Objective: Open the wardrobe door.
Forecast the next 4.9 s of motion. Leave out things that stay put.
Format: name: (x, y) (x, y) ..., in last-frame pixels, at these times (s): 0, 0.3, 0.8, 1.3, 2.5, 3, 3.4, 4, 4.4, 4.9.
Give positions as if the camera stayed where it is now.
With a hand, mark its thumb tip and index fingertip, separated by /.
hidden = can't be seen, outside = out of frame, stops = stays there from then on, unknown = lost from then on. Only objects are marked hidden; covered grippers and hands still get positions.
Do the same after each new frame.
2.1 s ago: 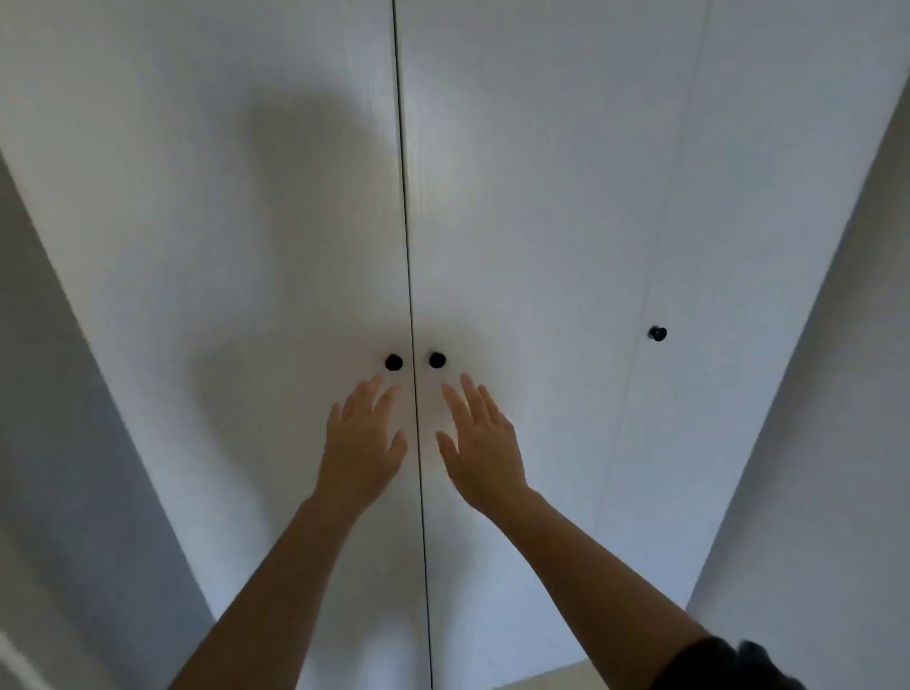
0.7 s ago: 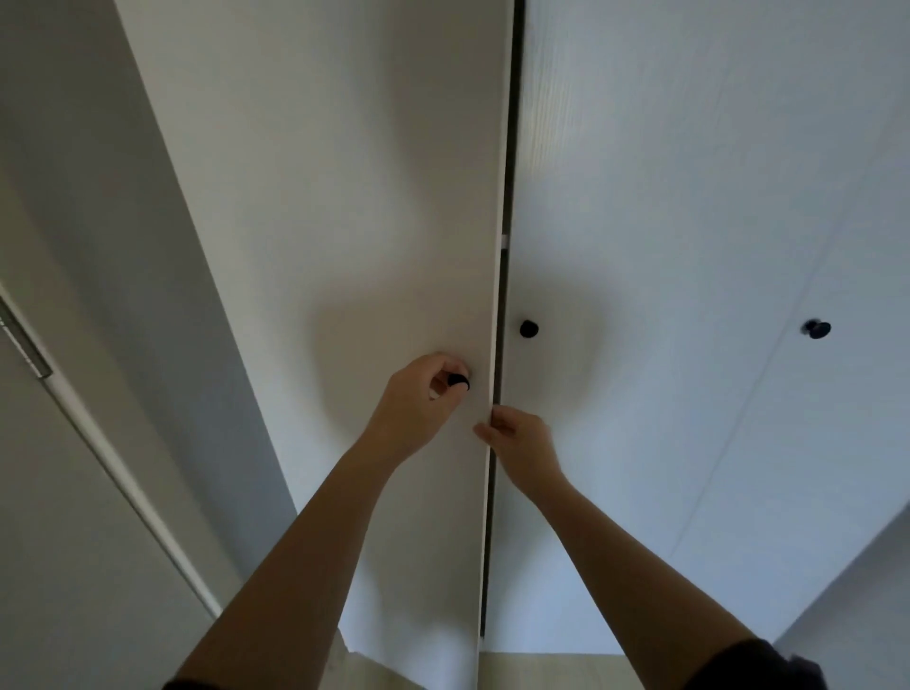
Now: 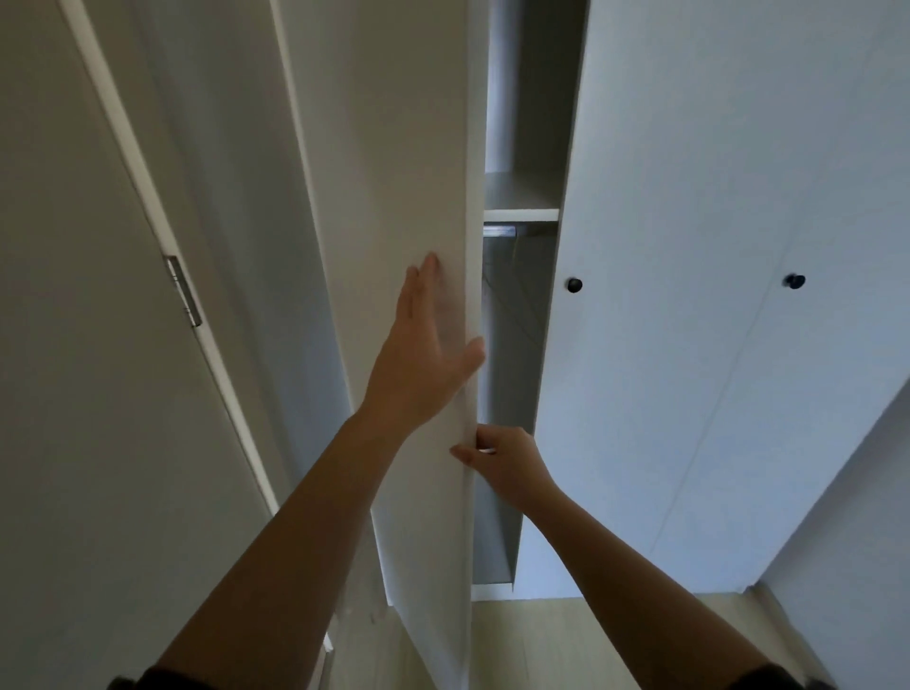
white wardrobe door with black knob: (398, 313) (361, 318) (288, 324) (257, 331) (390, 283) (390, 283) (390, 283) hidden hidden hidden
white wardrobe door with black knob: (668, 292) (668, 292) (668, 292) (668, 292) (668, 292) (668, 292) (700, 266) (684, 287) (713, 304) (875, 302)
left hand: (481, 336)/(426, 255) (414, 345)/(348, 250) (255, 375)/(254, 363) (180, 375)/(183, 377) (546, 347)/(545, 318) (539, 292)/(523, 273) (573, 279)/(569, 264) (610, 296)/(590, 311) (690, 336)/(665, 333) outside/(866, 385)
right hand: (452, 445)/(449, 440) (388, 472)/(387, 466) (268, 503)/(280, 501) (202, 495)/(232, 488) (631, 374)/(619, 369) (578, 251)/(565, 242) (577, 216)/(556, 208) (604, 219)/(617, 228) (687, 257)/(686, 218) outside

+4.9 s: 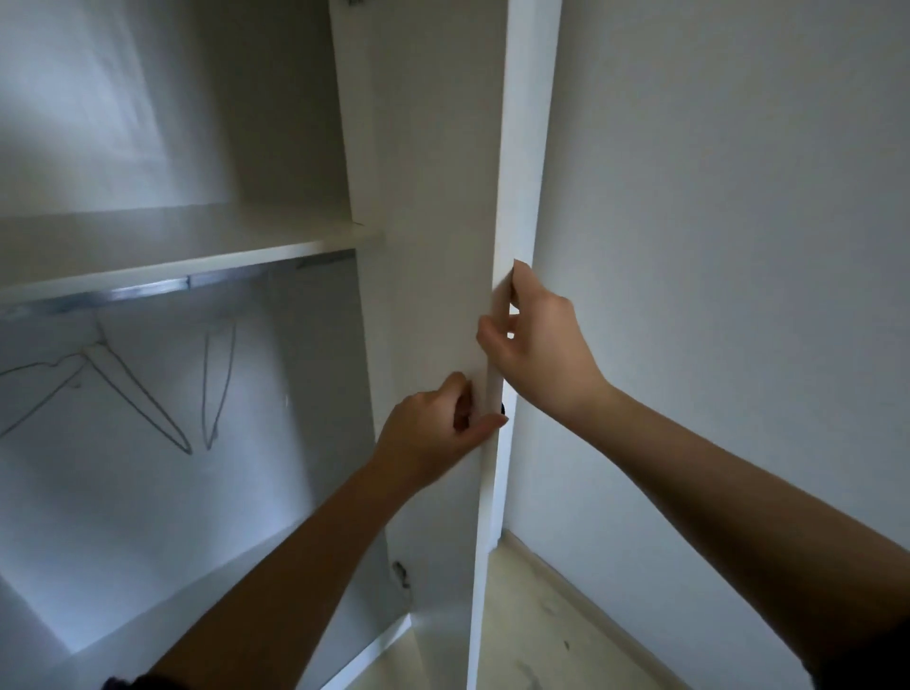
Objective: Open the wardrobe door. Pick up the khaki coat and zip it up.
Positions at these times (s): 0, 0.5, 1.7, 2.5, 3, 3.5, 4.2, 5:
white wardrobe door with black knob: (441, 327) (510, 308) (650, 518) hidden hidden hidden hidden hidden
left hand: (503, 414)/(460, 411) (595, 366)/(556, 367) outside unknown
right hand: (491, 313)/(501, 304) (606, 283)/(618, 286) outside unknown

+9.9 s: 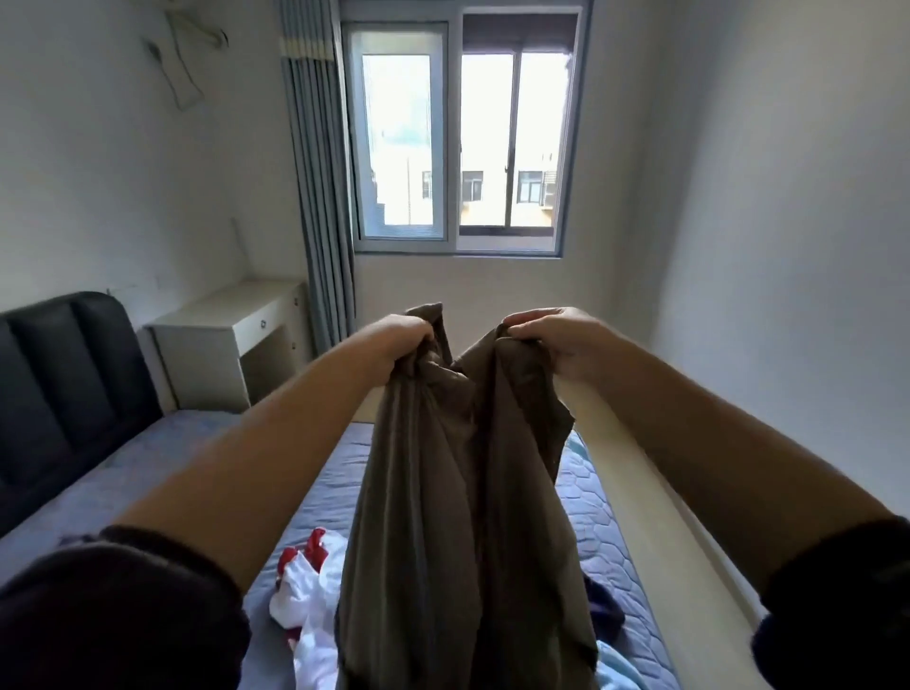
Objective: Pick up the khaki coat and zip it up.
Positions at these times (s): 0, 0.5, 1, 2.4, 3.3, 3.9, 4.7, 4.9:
khaki coat: (466, 519) (452, 660) (456, 682) (480, 675) (469, 676) (470, 678) outside outside
left hand: (424, 344)/(437, 346) (411, 536)/(402, 538) outside (519, 651)/(529, 632) outside outside outside outside
right hand: (510, 340)/(500, 327) (480, 544)/(481, 515) outside outside outside outside outside outside

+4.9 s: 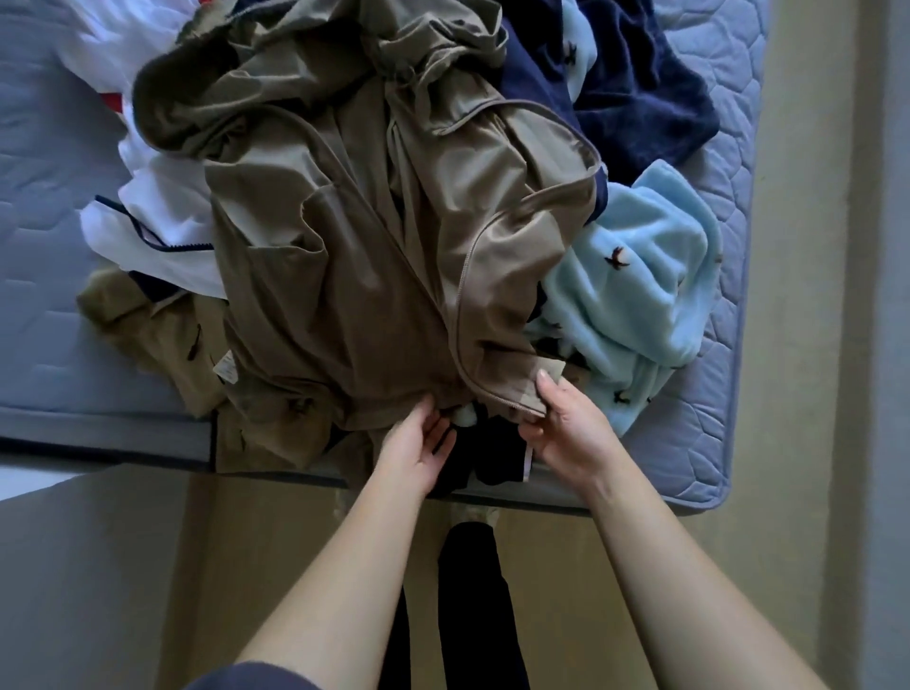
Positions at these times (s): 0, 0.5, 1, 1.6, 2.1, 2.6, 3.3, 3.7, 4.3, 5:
khaki coat: (377, 221) (363, 193) (334, 194) (368, 204) (364, 210) (368, 216) (366, 217) (331, 200) hidden hidden
left hand: (435, 397)/(440, 402) (367, 394)/(373, 398) (349, 376)/(358, 363) (328, 407)/(323, 384) (302, 402)/(327, 407) (271, 440)/(291, 434) (282, 177)/(289, 166) (170, 114)/(189, 92) unknown
right hand: (531, 373)/(515, 369) (445, 421)/(442, 410) (403, 378)/(386, 370) (465, 398)/(494, 380) (459, 392)/(453, 375) (467, 416)/(453, 396) (428, 138)/(462, 63) outside/(457, 7) unknown

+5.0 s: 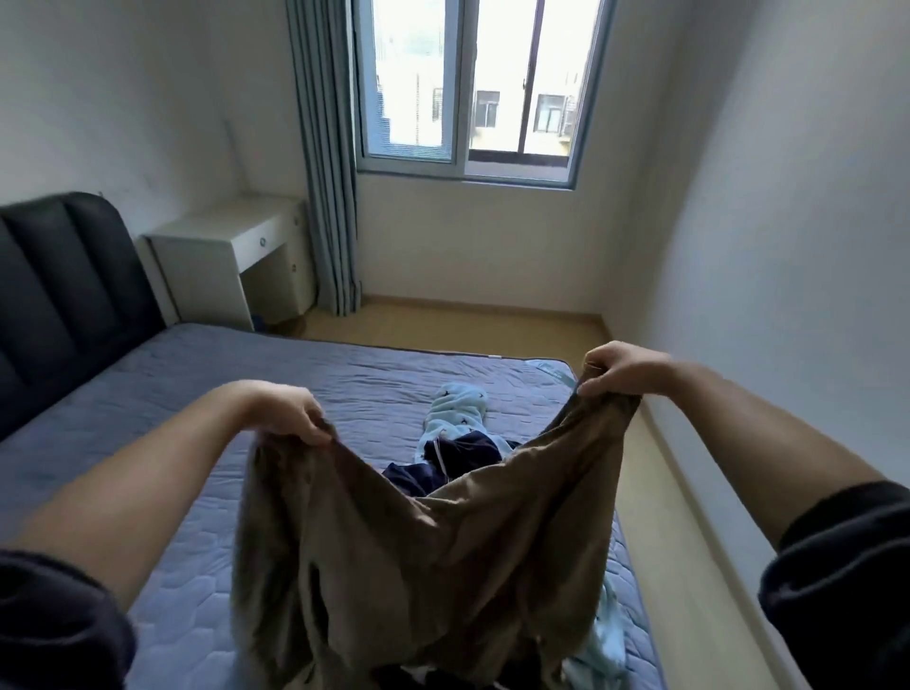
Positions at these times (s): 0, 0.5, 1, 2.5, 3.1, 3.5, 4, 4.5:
khaki coat: (434, 569) (432, 501) (409, 528) (525, 365) (500, 333) (469, 381) (450, 538) (444, 554)
left hand: (325, 444)/(322, 446) (416, 298)/(435, 298) (418, 367)/(443, 367) (373, 177)/(378, 196) outside (423, 177)/(437, 177) (435, 426)/(434, 422) (383, 637)/(370, 631)
right hand: (576, 391)/(596, 388) (472, 336)/(468, 361) (430, 411)/(427, 417) (700, 108)/(676, 115) outside (557, 220)/(554, 209) (468, 454)/(487, 439) (463, 646)/(461, 648)

